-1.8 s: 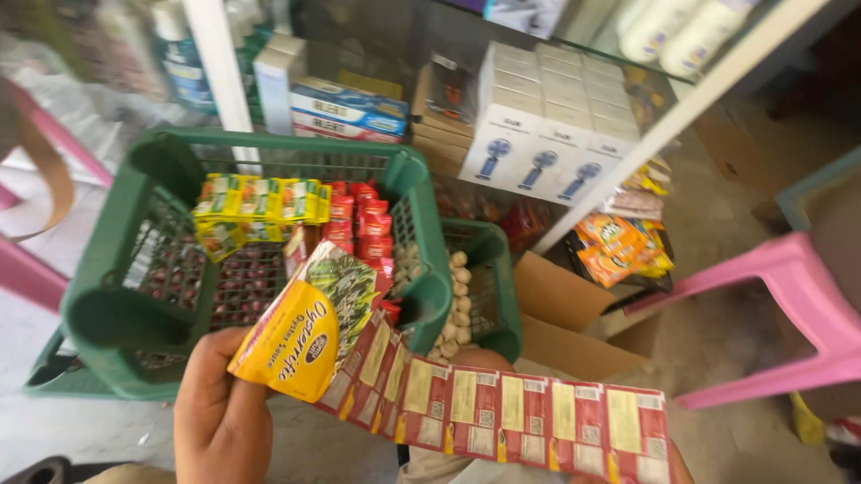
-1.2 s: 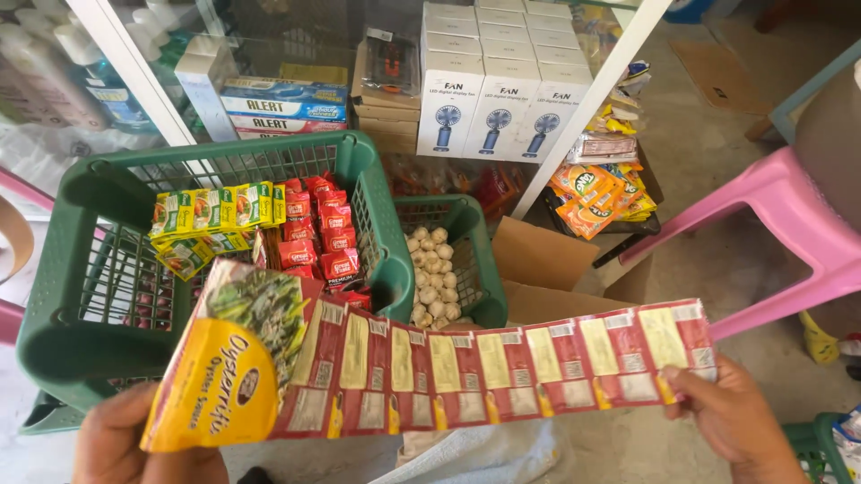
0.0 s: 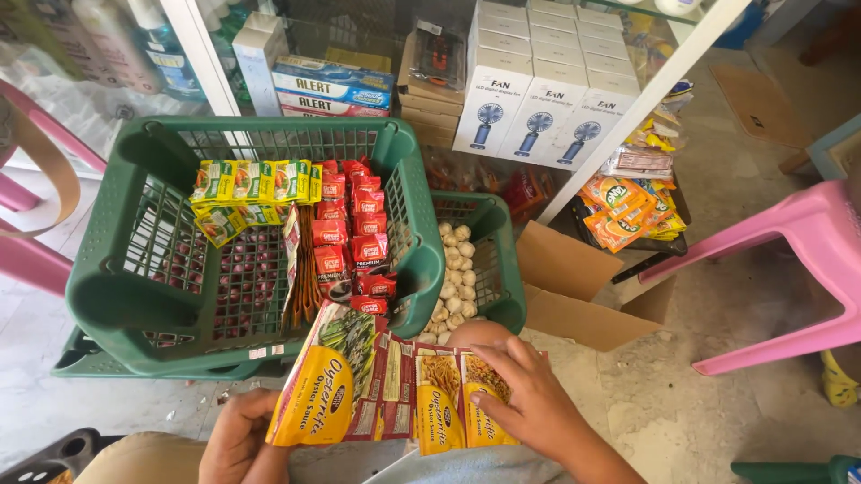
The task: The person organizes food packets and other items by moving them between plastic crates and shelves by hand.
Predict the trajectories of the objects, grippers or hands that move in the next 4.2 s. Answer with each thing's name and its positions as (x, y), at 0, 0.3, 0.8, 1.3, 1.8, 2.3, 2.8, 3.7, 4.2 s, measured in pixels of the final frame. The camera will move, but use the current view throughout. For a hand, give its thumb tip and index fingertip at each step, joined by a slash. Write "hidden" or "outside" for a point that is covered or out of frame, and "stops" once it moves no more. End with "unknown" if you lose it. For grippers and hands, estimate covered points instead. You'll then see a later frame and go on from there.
yellow and maroon oyster sauce sachet strip: (397, 393) (401, 397) (399, 396) (391, 412) (381, 422) stops
left hand: (289, 422)/(284, 401) (287, 426)/(283, 408) (265, 425)/(263, 405) (188, 466)/(178, 437) (209, 473)/(218, 446) (220, 469)/(219, 433) (228, 458)/(225, 433) (230, 464)/(228, 440) (220, 483)/(219, 445)
right hand: (478, 396)/(479, 346) (503, 382)/(514, 365) (521, 364)/(530, 365) (609, 376)/(598, 381) (546, 416)/(552, 374) (522, 386)/(529, 387) (547, 390)/(556, 357) (481, 416)/(467, 378) (490, 418)/(468, 381)

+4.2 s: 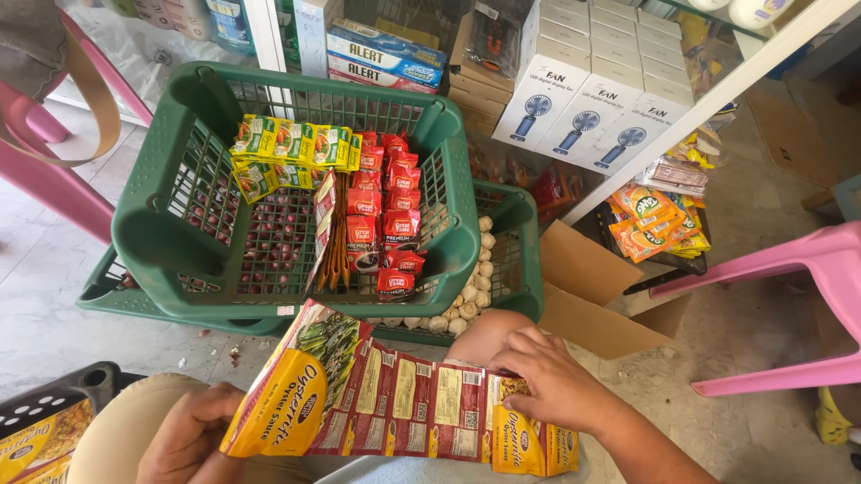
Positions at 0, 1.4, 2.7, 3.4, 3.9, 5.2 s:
yellow and maroon oyster sauce sachet strip: (401, 401) (455, 399) (389, 391) (426, 300) (359, 343) (247, 263)
left hand: (238, 439)/(241, 402) (359, 416)/(361, 399) (259, 413)/(262, 384) (306, 392)/(317, 374) (280, 386)/(264, 320) (183, 268)/(179, 231)
right hand: (508, 410)/(489, 371) (548, 355)/(540, 347) (425, 374)/(414, 361) (470, 264)/(475, 261) (405, 261)/(415, 254) (326, 309)/(309, 277)

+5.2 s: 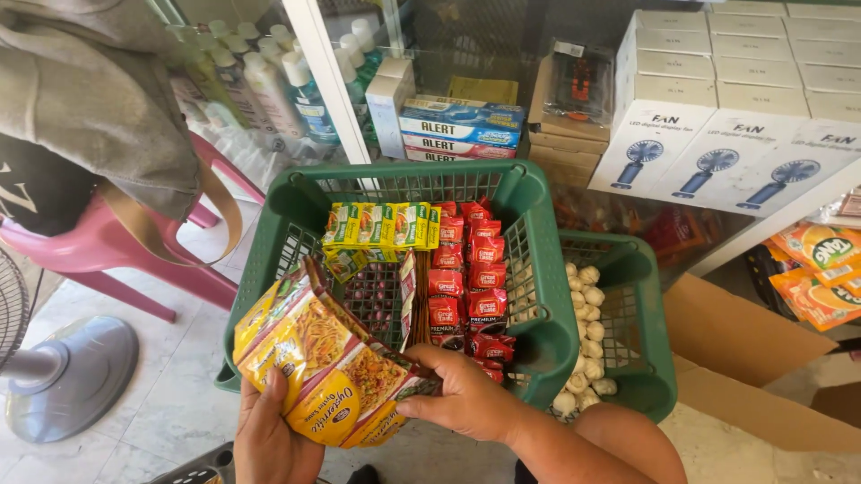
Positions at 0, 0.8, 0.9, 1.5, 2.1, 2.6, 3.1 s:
yellow and maroon oyster sauce sachet strip: (330, 363) (323, 350) (341, 354) (407, 364) (408, 355) (379, 329) (373, 308)
left hand: (275, 374)/(275, 333) (303, 383)/(288, 344) (320, 387)/(308, 345) (384, 402)/(348, 332) (393, 373)/(380, 309) (356, 339)/(360, 297) (371, 345)/(381, 304)
right hand: (402, 411)/(387, 372) (394, 396)/(406, 324) (399, 397)/(401, 317) (423, 400)/(432, 316) (420, 358)/(420, 304) (429, 388)/(426, 351) (445, 436)/(411, 390)

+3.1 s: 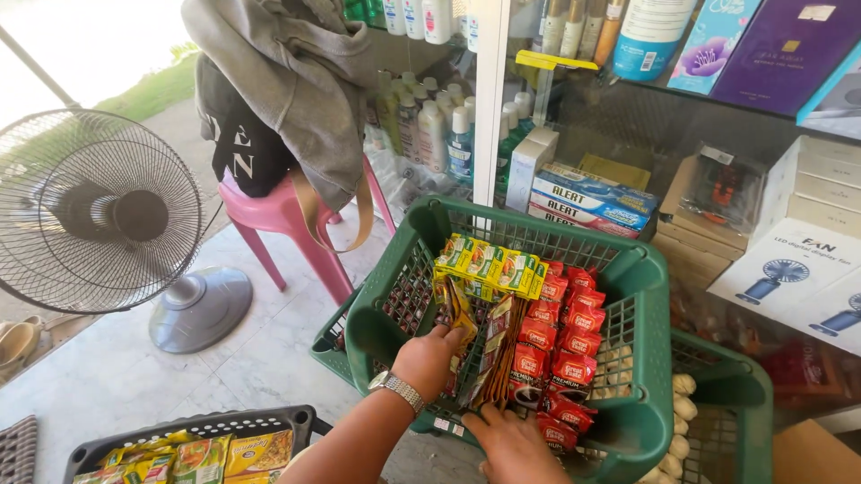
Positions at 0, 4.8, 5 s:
yellow and maroon oyster sauce sachet strip: (455, 329) (466, 350) (466, 350)
left hand: (443, 362)/(463, 329) outside outside

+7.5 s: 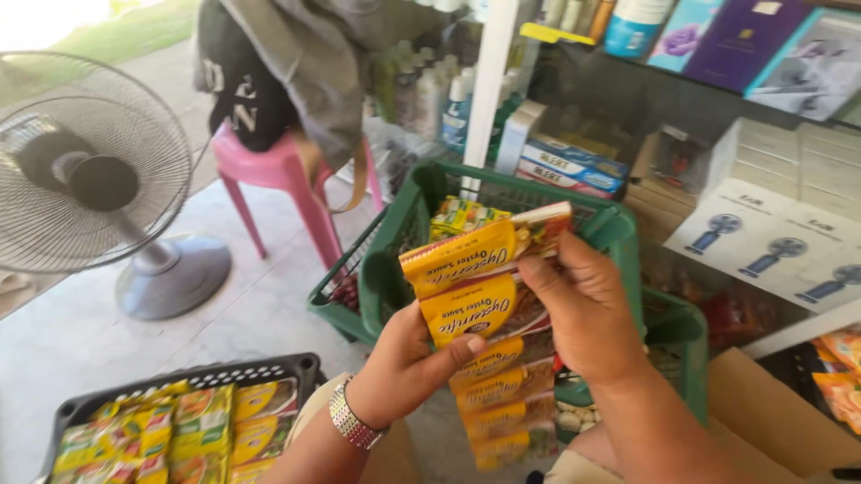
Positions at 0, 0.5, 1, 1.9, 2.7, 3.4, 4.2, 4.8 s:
yellow and maroon oyster sauce sachet strip: (495, 336) (499, 300) (456, 292) (449, 303) (496, 311) (545, 303) (540, 324) (551, 330)
left hand: (482, 342)/(478, 282) (478, 256)/(486, 236) (411, 226)/(413, 207) (392, 226)/(397, 209) (459, 256)/(468, 239) (508, 314)/(518, 287) (526, 317)/(520, 281) (537, 337)/(523, 294)
right hand: (532, 259)/(518, 233) (533, 317)/(526, 290) (499, 353)/(481, 333) (523, 350)/(491, 322) (540, 357)/(550, 332) (582, 308)/(588, 285) (606, 304)/(568, 294) (602, 297)/(587, 280)

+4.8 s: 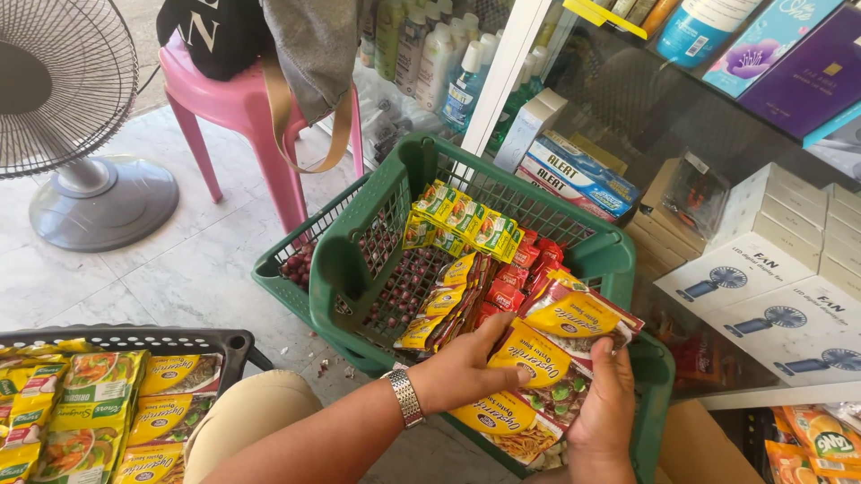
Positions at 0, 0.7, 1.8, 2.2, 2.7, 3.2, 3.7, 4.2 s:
yellow and maroon oyster sauce sachet strip: (541, 370) (447, 272) (445, 295) (446, 297) (451, 286) (444, 295) stops
left hand: (524, 376)/(515, 317) (443, 275)/(437, 230) (452, 286)/(451, 263) (464, 293)/(460, 267) (476, 306)/(468, 277) (286, 361)/(300, 334) (213, 472)/(232, 427) (210, 474)/(236, 432)
right hand: (605, 343)/(591, 318) (483, 383)/(482, 350) (464, 411)/(445, 372) (464, 411)/(446, 371) (469, 404)/(452, 363) (462, 398)/(462, 361) (495, 403)/(487, 358) (529, 406)/(519, 365)

